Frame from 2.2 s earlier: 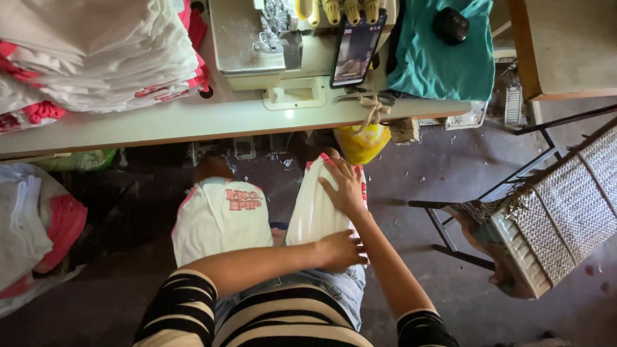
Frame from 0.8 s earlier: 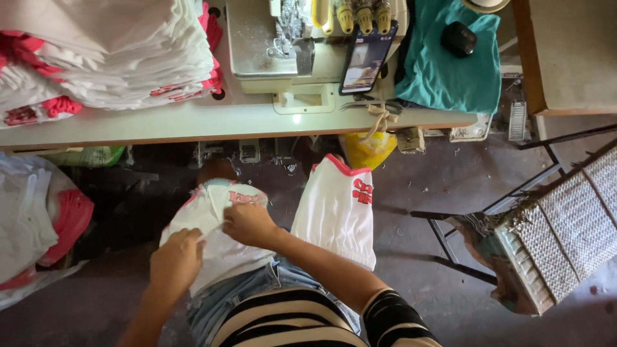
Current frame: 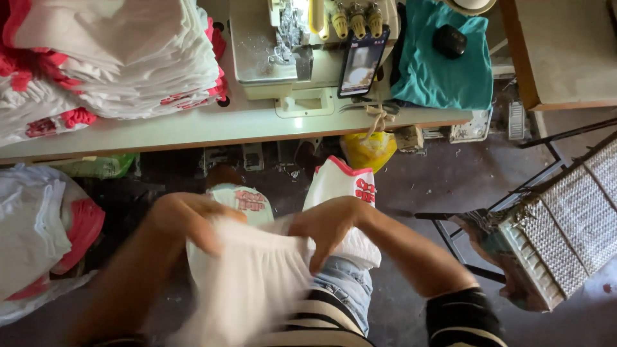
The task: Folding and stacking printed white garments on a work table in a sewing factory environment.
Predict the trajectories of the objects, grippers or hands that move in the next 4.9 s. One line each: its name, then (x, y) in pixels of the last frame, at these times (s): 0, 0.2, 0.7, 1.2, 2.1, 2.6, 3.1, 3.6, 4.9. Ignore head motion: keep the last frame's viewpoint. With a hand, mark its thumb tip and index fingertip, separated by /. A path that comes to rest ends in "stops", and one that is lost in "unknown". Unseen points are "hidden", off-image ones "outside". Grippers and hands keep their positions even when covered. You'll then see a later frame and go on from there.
white shorts with pink trim and red print: (249, 280) (294, 138) (270, 222) (332, 189) (372, 170) (343, 195) (337, 212) stops
white shorts with pink trim and red print: (241, 204) (241, 204) (241, 204) (241, 204) (241, 204) (241, 204) (241, 204) (241, 204) (281, 196)
left hand: (214, 241)/(240, 228) (240, 230)/(220, 227) (233, 233)/(203, 244) (294, 230)/(279, 222) (318, 224)/(324, 226) (306, 251)/(303, 250) (356, 268)/(382, 258) (332, 269)/(357, 264) (232, 187)/(249, 180)
right hand: (319, 269)/(299, 255) (319, 184)/(313, 151) (324, 235)/(301, 198) (413, 216)/(388, 217) (415, 237)/(414, 234) (387, 261)/(372, 251) (324, 182)/(320, 164) (306, 181)/(306, 165) (271, 195)/(270, 189)

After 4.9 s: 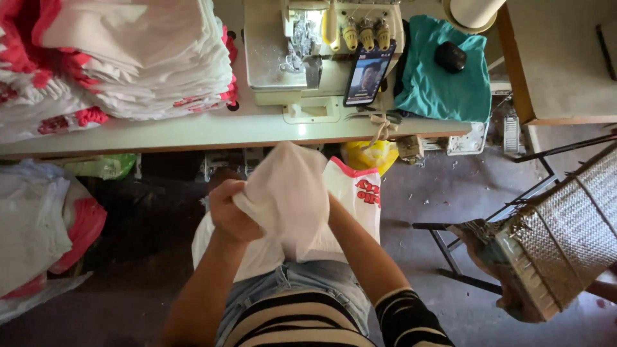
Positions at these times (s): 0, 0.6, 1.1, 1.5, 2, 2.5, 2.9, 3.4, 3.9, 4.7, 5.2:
white shorts with pink trim and red print: (285, 198) (248, 181) (271, 238) (315, 200) (371, 268) (389, 169) (344, 198) (342, 204) stops
white shorts with pink trim and red print: hidden (244, 268) (244, 268) (244, 268) (244, 268) (244, 268) (244, 268) (239, 228) (221, 238) (237, 287) (254, 125)
left hand: (238, 187)/(256, 181) (231, 220)/(209, 220) (228, 238)/(205, 233) (276, 230)/(260, 228) (306, 249)/(298, 243) (337, 207)/(341, 206) (301, 252)/(305, 248) (228, 283)/(225, 276) (197, 240)/(190, 232) (278, 266)/(277, 280) (200, 213)/(188, 214)
right hand: (274, 198)/(273, 192) (325, 206)/(323, 184) (324, 248)/(332, 213) (372, 202)/(362, 181) (463, 284)/(450, 259) (443, 231)/(442, 229) (385, 270)/(375, 254) (254, 271)/(245, 265) (217, 227)/(219, 220) (319, 276)/(309, 270) (323, 166)/(299, 122)

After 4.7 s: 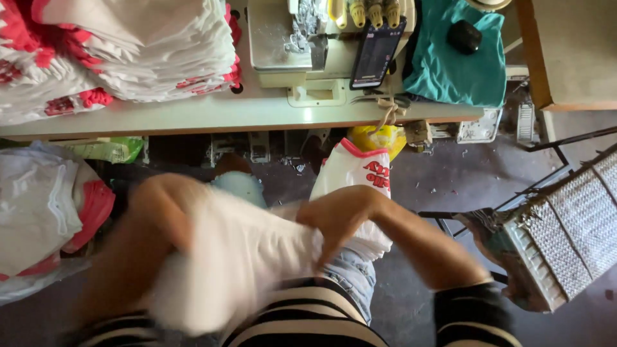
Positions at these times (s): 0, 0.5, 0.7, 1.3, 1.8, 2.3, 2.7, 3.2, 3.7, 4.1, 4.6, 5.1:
white shorts with pink trim and red print: (241, 265) (259, 101) (258, 162) (301, 220) (378, 249) (401, 150) (351, 190) (354, 192) (347, 203) stops
left hand: (284, 247)/(283, 261) (205, 194)/(193, 196) (212, 200)/(198, 190) (264, 224)/(239, 217) (296, 242)/(291, 227) (342, 176)/(346, 181) (305, 228)/(310, 226) (342, 235)/(336, 223) (360, 249)/(386, 253) (373, 257)/(389, 261) (114, 215)/(115, 207) (44, 220)/(25, 207)
right hand: (324, 260)/(314, 254) (330, 149)/(307, 101) (327, 209)/(294, 163) (382, 180)/(364, 196) (485, 267)/(468, 244) (474, 202)/(478, 200) (380, 248)/(380, 241) (391, 249)/(378, 238) (336, 181)/(338, 162) (329, 182)/(336, 159) (275, 175)/(265, 152) (300, 173)/(289, 148)

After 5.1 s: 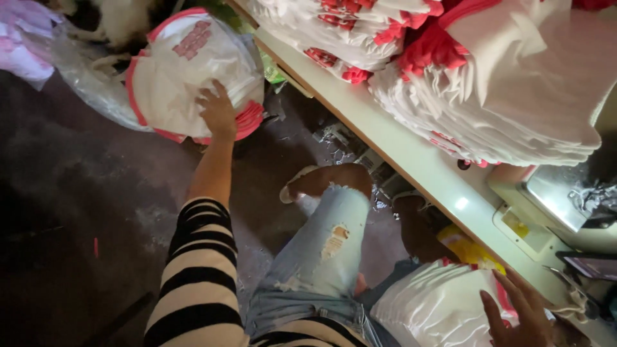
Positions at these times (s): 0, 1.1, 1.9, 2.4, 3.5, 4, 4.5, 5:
bundle of white shorts with pink trim: (193, 75) (223, 87) (198, 19) (200, 108) outside stops
white shorts with pink trim and red print: hidden hidden hidden hidden (447, 330) outside outside outside
left hand: (214, 98)/(213, 77) (217, 89)/(217, 69) (173, 49)/outside (148, 78)/(159, 5) (334, 276)/(336, 264) (475, 288)/(495, 307) (493, 328)/(456, 297) outside
right hand: (483, 299)/(498, 272) (504, 329)/(518, 311) (514, 321)/(525, 305) (502, 305)/(511, 287) (354, 285)/(357, 278) (465, 313)/(459, 301) outside/(556, 332) outside

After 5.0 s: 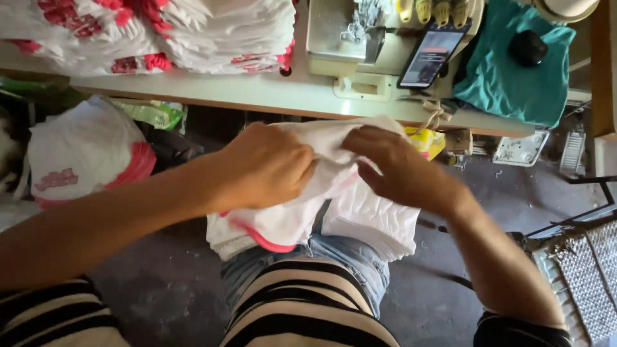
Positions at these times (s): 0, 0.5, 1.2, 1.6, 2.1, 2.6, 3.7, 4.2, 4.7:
white shorts with pink trim and red print: (308, 178) (397, 158) (492, 134) (427, 159) (399, 173) stops
white shorts with pink trim and red print: (231, 231) (231, 231) (231, 231) (231, 231) (279, 182) (261, 169) (307, 76) (385, 177) (414, 246)
left hand: (308, 167)/(278, 179) (312, 191)/(314, 178) (383, 180)/(386, 180) (328, 216)/(331, 211) (254, 234)/(251, 224) (236, 179)/(240, 167) (258, 153)/(228, 159) (335, 195)/(317, 184) (372, 191)/(366, 184)
right hand: (366, 173)/(343, 154) (516, 244)/(489, 224) (489, 231)/(485, 229) (426, 248)/(416, 234) (267, 231)/(269, 222) (284, 174)/(281, 163) (368, 169)/(364, 137) (464, 191)/(451, 205) (500, 260)/(507, 226)

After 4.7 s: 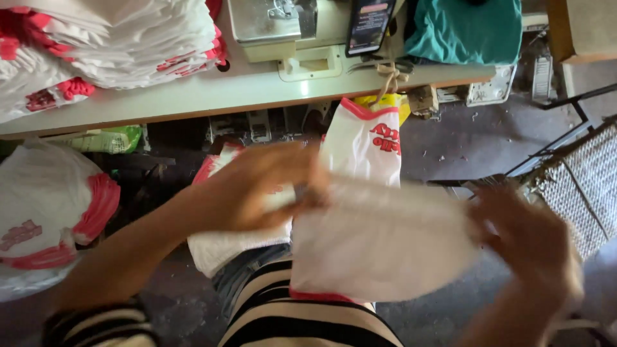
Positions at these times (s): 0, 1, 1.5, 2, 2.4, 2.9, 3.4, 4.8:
white shorts with pink trim and red print: (381, 241) (362, 154) (370, 152) stops
left hand: (318, 202)/(309, 196) (316, 204)/(318, 199) (391, 213)/(402, 204) (396, 214)/(412, 200) (395, 218)/(407, 206) (392, 217)/(403, 207) (389, 224)/(406, 206) (392, 218)/(421, 196)
right hand: (478, 224)/(478, 188) (394, 220)/(391, 207) (410, 235)/(403, 220) (411, 235)/(405, 215) (407, 236)/(401, 214) (402, 235)/(396, 215) (405, 237)/(396, 217) (397, 239)/(392, 219)

